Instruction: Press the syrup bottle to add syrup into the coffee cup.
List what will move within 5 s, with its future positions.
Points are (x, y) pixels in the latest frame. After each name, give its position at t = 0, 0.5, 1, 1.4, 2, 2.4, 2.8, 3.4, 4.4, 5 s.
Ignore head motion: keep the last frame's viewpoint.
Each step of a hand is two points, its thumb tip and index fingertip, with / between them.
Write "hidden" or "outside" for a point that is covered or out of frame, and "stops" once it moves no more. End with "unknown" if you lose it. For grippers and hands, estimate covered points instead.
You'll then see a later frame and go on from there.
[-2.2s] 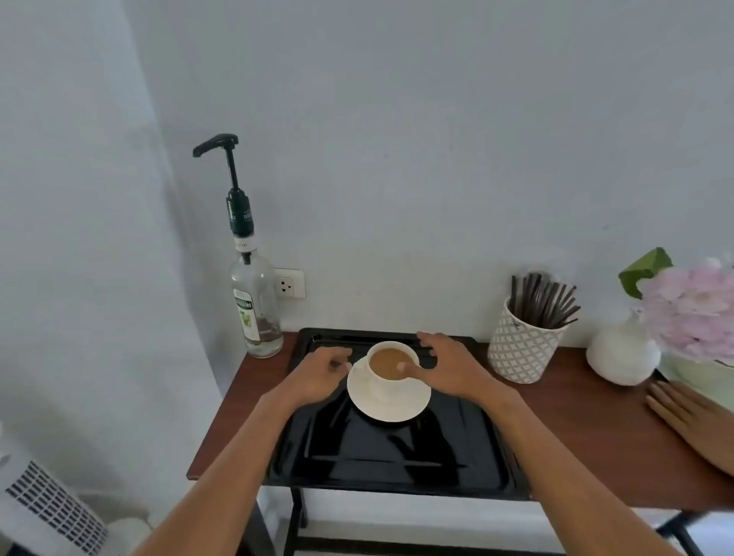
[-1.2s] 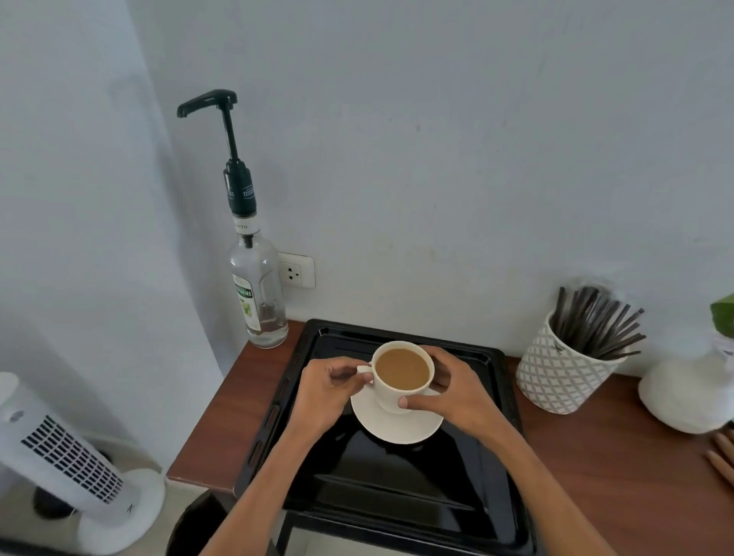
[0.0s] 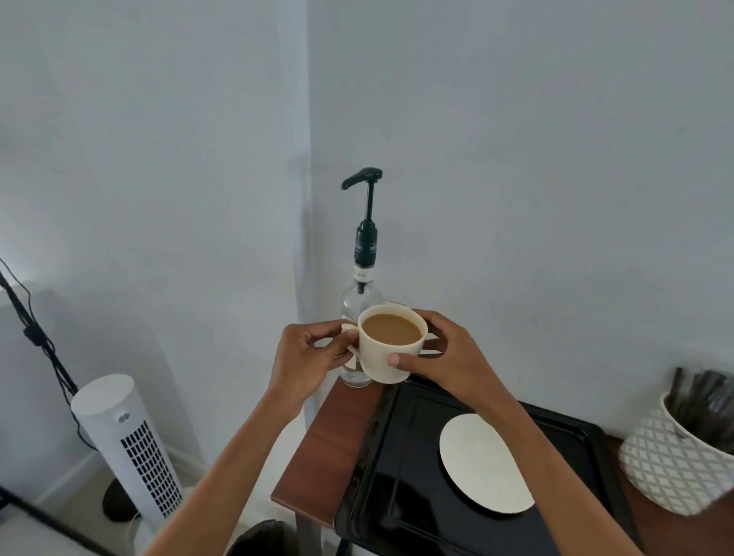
white coffee cup: (390, 343) (345, 305) (336, 259) (331, 240) (335, 231) (333, 223) (332, 223) (332, 227) (335, 222) (336, 222)
dark green syrup pump head: (365, 177) (365, 177) (365, 177) (366, 188) (368, 189) (368, 190) (370, 192) (367, 196) (367, 191) (364, 191)
left hand: (353, 330)/(363, 324) (312, 293)/(320, 286) (301, 247)/(310, 244) (297, 226)/(306, 223) (299, 216)/(310, 214) (298, 210)/(308, 205) (299, 210)/(308, 205) (301, 213)/(308, 206) (301, 206)/(309, 203) (302, 206)/(311, 202)
right hand: (388, 358)/(402, 313) (403, 256)/(412, 246) (365, 119)/(358, 150) (345, 143)/(348, 196) (343, 150)/(338, 194) (344, 152)/(336, 192) (345, 154)/(336, 193) (342, 157)/(334, 195) (344, 150)/(344, 200) (343, 154)/(350, 200)

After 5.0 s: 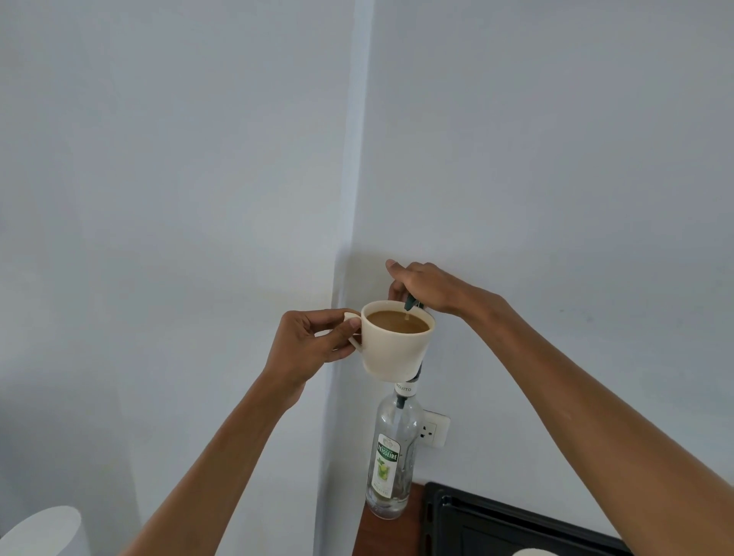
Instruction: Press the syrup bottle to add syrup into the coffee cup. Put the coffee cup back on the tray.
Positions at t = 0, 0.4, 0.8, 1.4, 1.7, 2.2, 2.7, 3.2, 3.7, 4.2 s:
white coffee cup: (396, 340) (398, 345) (396, 344) (395, 343) (398, 344) (395, 341) (401, 355) (430, 400) (517, 499) outside
left hand: (356, 322)/(362, 316) (360, 326)/(366, 319) (358, 322)/(367, 315) (358, 322)/(367, 316) (361, 321)/(369, 316) (359, 320)/(368, 314) (363, 332)/(370, 325) (385, 377)/(396, 370) (458, 467)/(466, 457) (548, 544)/(545, 524)
right hand: (387, 261)/(393, 307) (390, 257)/(389, 310) (392, 255)/(390, 308) (391, 258)/(392, 308) (392, 259)/(396, 305) (392, 257)/(396, 304) (404, 243)/(397, 294) (494, 317)/(471, 325) (563, 541)/(537, 461) outside/(610, 529)

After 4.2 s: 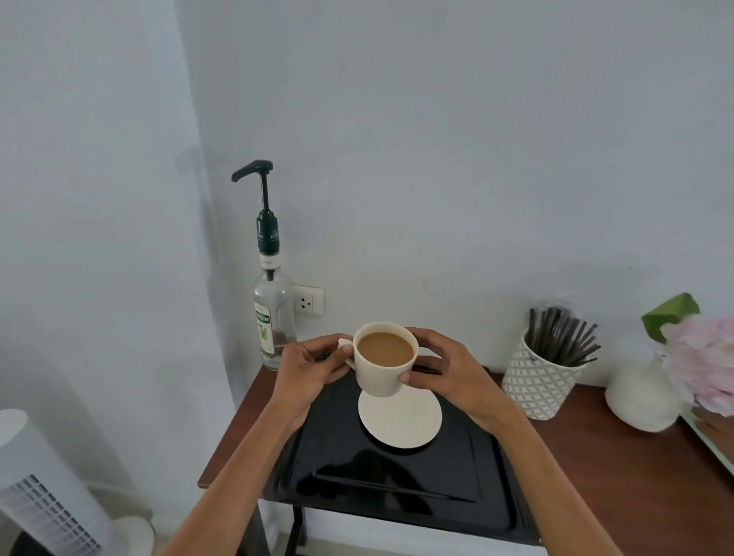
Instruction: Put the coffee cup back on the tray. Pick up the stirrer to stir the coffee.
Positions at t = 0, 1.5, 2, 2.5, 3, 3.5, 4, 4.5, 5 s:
white coffee cup: (383, 359) (404, 393) stops
brown stirrer stick: hidden hidden hidden hidden (564, 343) (532, 293) (426, 364) (399, 357) (403, 363)
left hand: (350, 346)/(356, 337) (380, 382)/(384, 378) (380, 381)/(386, 379) (380, 382)/(385, 379) stops
right hand: (398, 376)/(397, 333) (417, 411)/(420, 371) (550, 356)/(549, 350) (590, 363)/(590, 362) (551, 342)/(550, 348) (545, 263)/(541, 274) (424, 338)/(422, 346) (397, 337)/(395, 356) (402, 342)/(401, 363)

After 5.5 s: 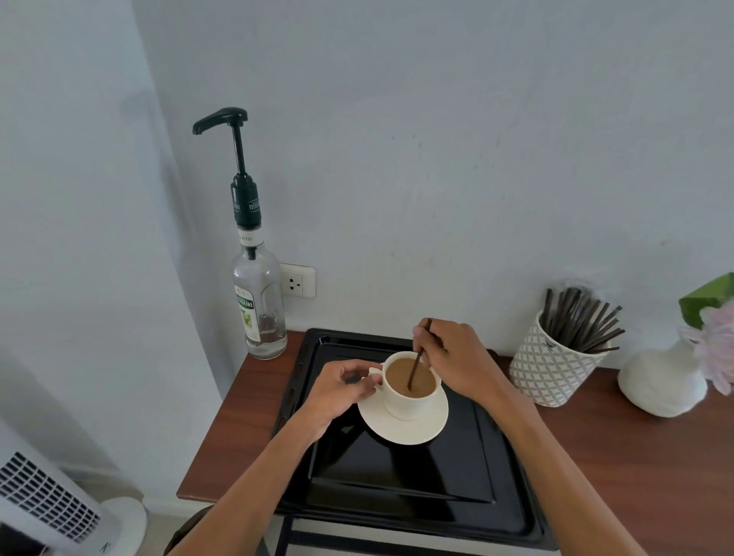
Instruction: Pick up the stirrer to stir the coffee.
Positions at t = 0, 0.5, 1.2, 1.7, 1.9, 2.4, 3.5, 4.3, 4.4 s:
brown stirrer stick: (419, 355) (427, 356) (414, 351) (419, 349) (442, 348) (445, 346) (446, 362) (434, 348) (448, 342)
left hand: (380, 379)/(385, 371) (378, 379)/(384, 372) (380, 379)/(385, 371) (378, 381)/(384, 372) (379, 381)/(384, 372) (377, 380)/(383, 371) (377, 380)/(383, 372) (362, 372)/(369, 365) (353, 372)/(360, 366)
right hand: (418, 327)/(419, 354) (430, 327)/(427, 350) (420, 324)/(416, 345) (429, 329)/(423, 348) (447, 326)/(447, 344) (455, 325)/(450, 345) (459, 340)/(453, 360) (458, 325)/(445, 342) (476, 319)/(459, 337)

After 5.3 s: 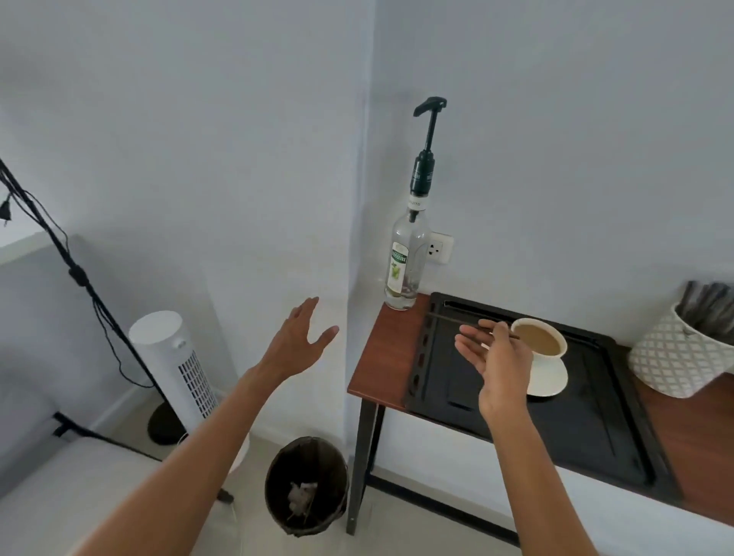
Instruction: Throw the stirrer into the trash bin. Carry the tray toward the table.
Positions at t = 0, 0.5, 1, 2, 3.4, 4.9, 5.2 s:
brown stirrer stick: (469, 324) (365, 342) (334, 394) hidden hidden hidden hidden
left hand: (338, 325)/(316, 296) (301, 349)/(285, 309) (321, 357)/(315, 318) (320, 367)/(319, 328) (275, 344)/(276, 308) (522, 322)/(501, 278) (491, 334)/(475, 298)
right hand: (503, 325)/(480, 325) (388, 340)/(372, 341) (341, 391)/(337, 393) (346, 441)/(349, 442) (317, 336)/(341, 334) (644, 334)/(660, 319) (648, 375)/(666, 359)

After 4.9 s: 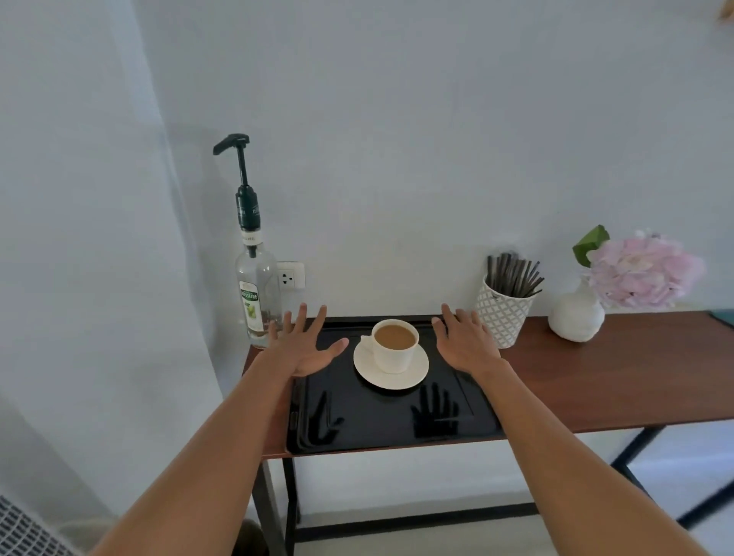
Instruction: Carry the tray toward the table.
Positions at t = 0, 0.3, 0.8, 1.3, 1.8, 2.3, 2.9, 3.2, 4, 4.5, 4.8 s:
white coffee cup: (393, 345) (393, 345) (393, 345) (393, 345) (390, 353) (374, 376) (292, 441) (204, 519) outside hidden hidden
white saucer: (391, 365) (391, 365) (391, 365) (391, 365) (391, 377) (377, 402) (300, 468) (218, 546) outside hidden hidden
black tray: (392, 382) (392, 382) (394, 383) (395, 384) (394, 395) (384, 422) (313, 490) outside outside hidden hidden
left hand: (347, 340)/(324, 305) (330, 359)/(310, 329) (315, 368)/(300, 346) (311, 364)/(301, 345) (306, 377)/(294, 359) (278, 420)/(259, 398) outside/(121, 532) outside unknown
right hand: (437, 320)/(447, 303) (455, 349)/(464, 332) (468, 363)/(474, 339) (469, 358)/(473, 337) (468, 358)/(469, 337) (456, 368)/(453, 344) (385, 393)/(376, 364) (324, 428)/(312, 395) outside outside unknown

